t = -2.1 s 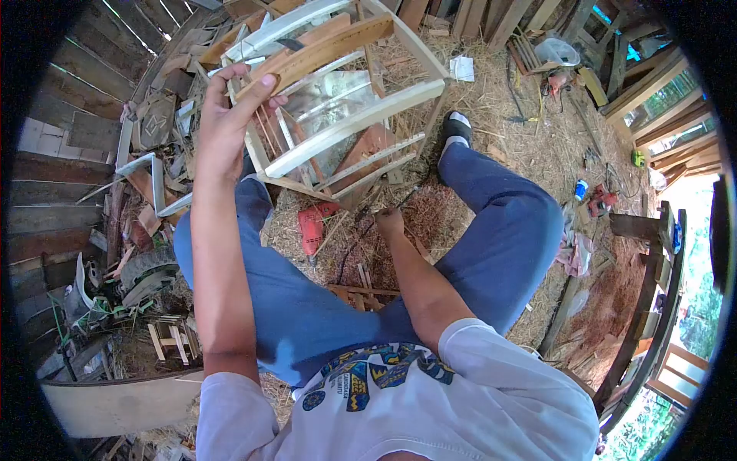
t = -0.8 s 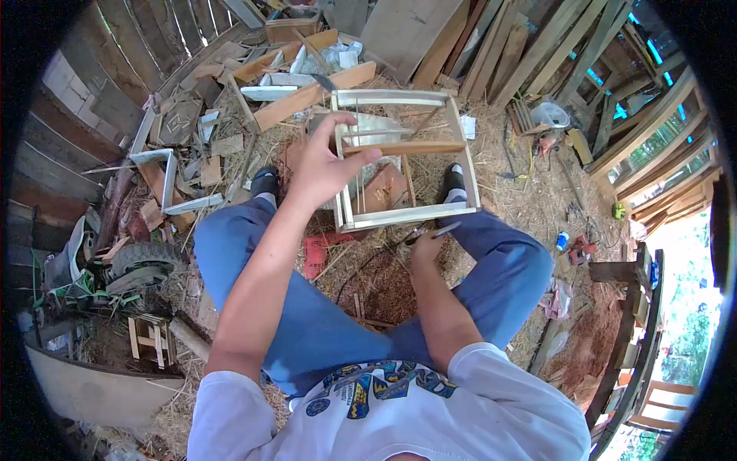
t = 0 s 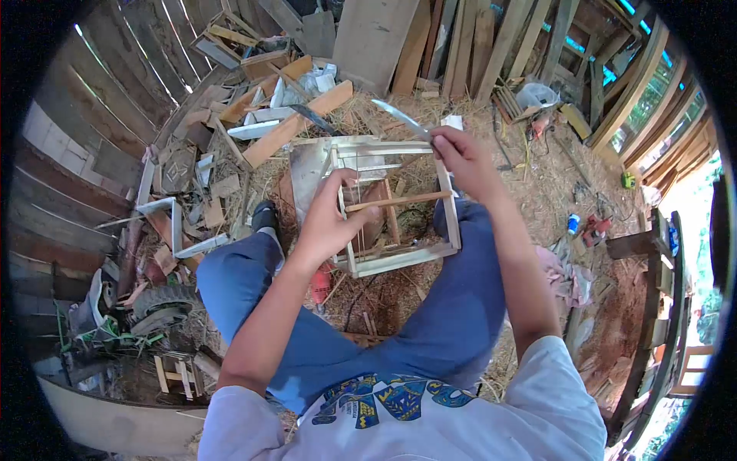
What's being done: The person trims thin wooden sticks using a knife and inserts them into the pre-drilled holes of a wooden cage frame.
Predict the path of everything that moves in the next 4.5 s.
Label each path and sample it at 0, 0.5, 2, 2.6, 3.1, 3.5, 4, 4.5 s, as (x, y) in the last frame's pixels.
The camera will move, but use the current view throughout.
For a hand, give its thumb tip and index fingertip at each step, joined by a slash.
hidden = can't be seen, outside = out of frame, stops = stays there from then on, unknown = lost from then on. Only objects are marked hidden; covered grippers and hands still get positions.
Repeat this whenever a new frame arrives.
black-handled knife: (409, 122) (378, 151) (347, 162) (359, 141) (345, 165) (341, 167) (345, 163) (350, 164)
left hand: (372, 211)/(357, 183) (352, 178)/(347, 171) (349, 169)/(348, 165) (350, 174)/(348, 169) (353, 174)/(354, 174) (352, 171)/(358, 173) (350, 170)/(356, 177) (354, 176)/(356, 177)
right hand: (437, 141)/(429, 139) (402, 165)/(401, 165) (373, 169)/(373, 163) (380, 154)/(382, 152) (371, 172)/(373, 166) (369, 172)/(369, 165) (370, 172)/(374, 163) (376, 170)/(379, 163)

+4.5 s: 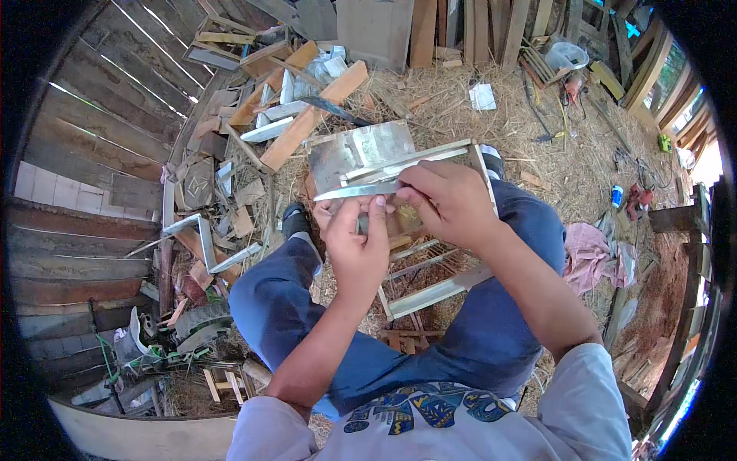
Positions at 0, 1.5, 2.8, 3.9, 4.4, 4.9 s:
black-handled knife: (373, 189) (374, 195) (367, 204) (382, 169) (369, 202) (369, 202)
right hand: (407, 193)/(409, 183) (404, 199)/(411, 192) (400, 207)/(401, 200) (409, 185)/(416, 180) (398, 204)/(404, 196) (400, 208)/(405, 198)

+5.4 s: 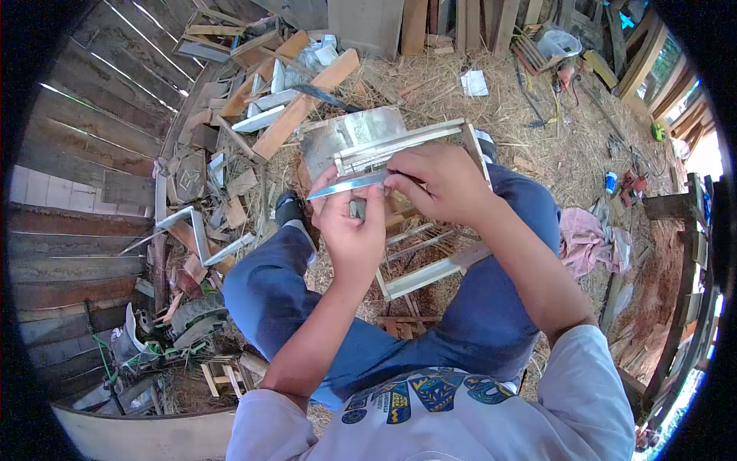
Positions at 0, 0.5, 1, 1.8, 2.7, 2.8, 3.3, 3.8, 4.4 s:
black-handled knife: (363, 181) (365, 180) (379, 148) (385, 134) (379, 222) (377, 221) (379, 219) (389, 223) (392, 225)
thin wooden stick: (385, 213) (386, 211) (383, 211) (379, 211) (381, 235) stops
left hand: (376, 186)/(372, 191) (376, 187)/(371, 192) (376, 186)/(375, 186) (359, 185)/(359, 174) (353, 181)/(348, 176) (351, 182)/(349, 179) (345, 184)/(355, 183) (327, 176)/(354, 170) (332, 177)/(353, 176)
right hand: (396, 185)/(400, 174) (396, 176)/(402, 167) (407, 158)/(411, 154) (409, 151)/(416, 148) (395, 250)/(405, 248) (391, 254)/(396, 244) (390, 249)/(397, 242) (390, 253)/(396, 249) (393, 260)/(398, 252)

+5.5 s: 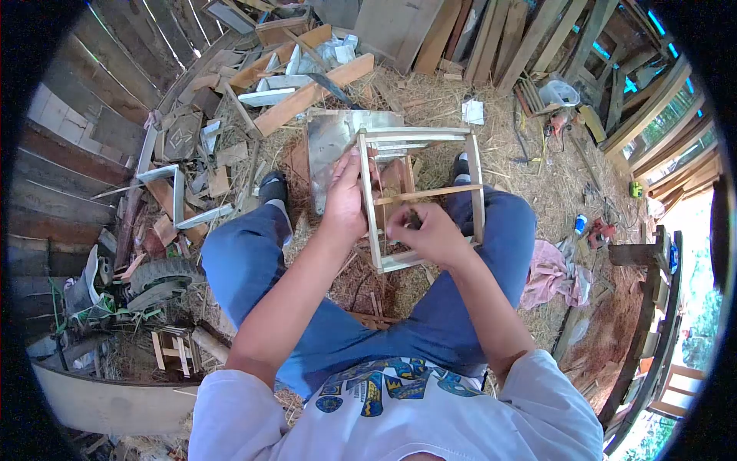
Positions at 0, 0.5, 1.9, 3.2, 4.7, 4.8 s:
black-handled knife: (401, 205) (392, 201) (419, 57) (376, 111) (368, 123) (364, 128)
thin wooden stick: (385, 207) (385, 211) (375, 134) (375, 141) stops
left hand: (355, 150)/(371, 153) (354, 153)/(371, 158) (366, 174)/(371, 185) (376, 133)/(390, 138) (367, 140)/(377, 157) (369, 141)/(375, 156)
right hand: (390, 227)/(393, 226) (397, 243)/(401, 242) (387, 90)/(385, 84) (415, 123)/(413, 112) (404, 135)/(406, 122) (405, 135)/(405, 122)

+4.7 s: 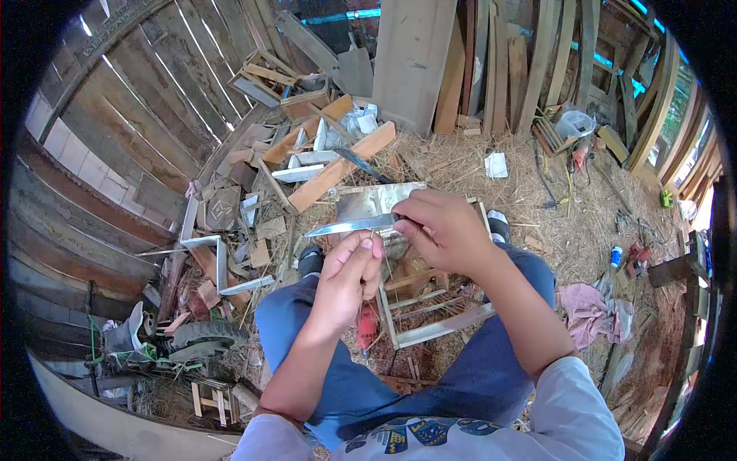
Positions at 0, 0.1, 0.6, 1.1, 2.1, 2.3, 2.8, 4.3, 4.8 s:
black-handled knife: (367, 224) (364, 229) (365, 224) (363, 223) (385, 188) (393, 185) (378, 205) (438, 169) (354, 240)
thin wooden stick: (373, 239) (373, 241) (370, 240) (368, 240) (315, 222) (317, 221) (377, 234) (356, 240) (359, 237)
right hand: (400, 231)/(402, 217) (400, 231)/(400, 218) (398, 228)/(400, 215) (400, 227)/(403, 212) (379, 226)/(381, 226) (384, 225)/(385, 227) (396, 229)/(403, 227) (447, 170)/(454, 176) (381, 245)/(401, 237)

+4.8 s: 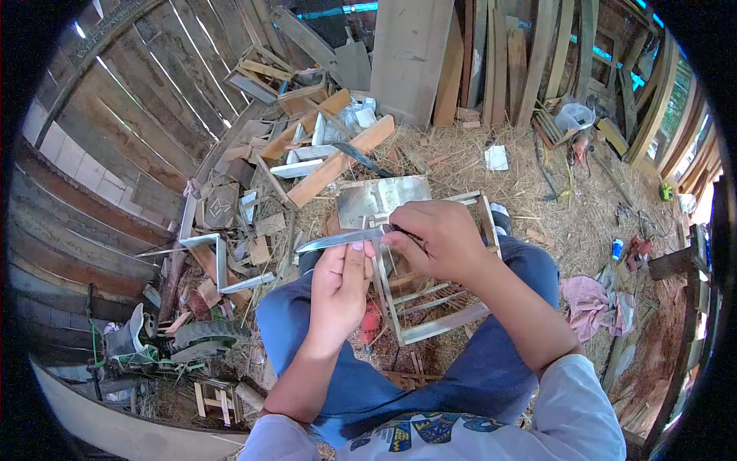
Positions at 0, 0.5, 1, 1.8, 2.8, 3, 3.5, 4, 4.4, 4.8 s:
black-handled knife: (358, 236) (422, 145) (359, 238) (362, 238) (356, 247) (373, 205) (361, 243) (356, 241) (390, 189) (399, 176)
thin wooden stick: (363, 233) (355, 237) (358, 244) (362, 242) (365, 248) (367, 246) stops
left hand: (359, 240)/(372, 253) (350, 243)/(366, 257) (352, 245)/(369, 262) (358, 246)/(374, 259) (362, 248)/(381, 262) (364, 252)/(380, 267) (368, 251)/(383, 250) (363, 249)/(377, 254) (367, 250)/(383, 255) (369, 253)/(380, 258)
right hand: (386, 241)/(406, 232) (446, 166)/(456, 171) (387, 236)/(405, 229) (390, 241)/(408, 232) (386, 249)/(405, 241) (402, 214)/(421, 211) (390, 249)/(408, 239) (387, 245)/(405, 237) (411, 205)/(425, 204) (421, 191)/(434, 193)

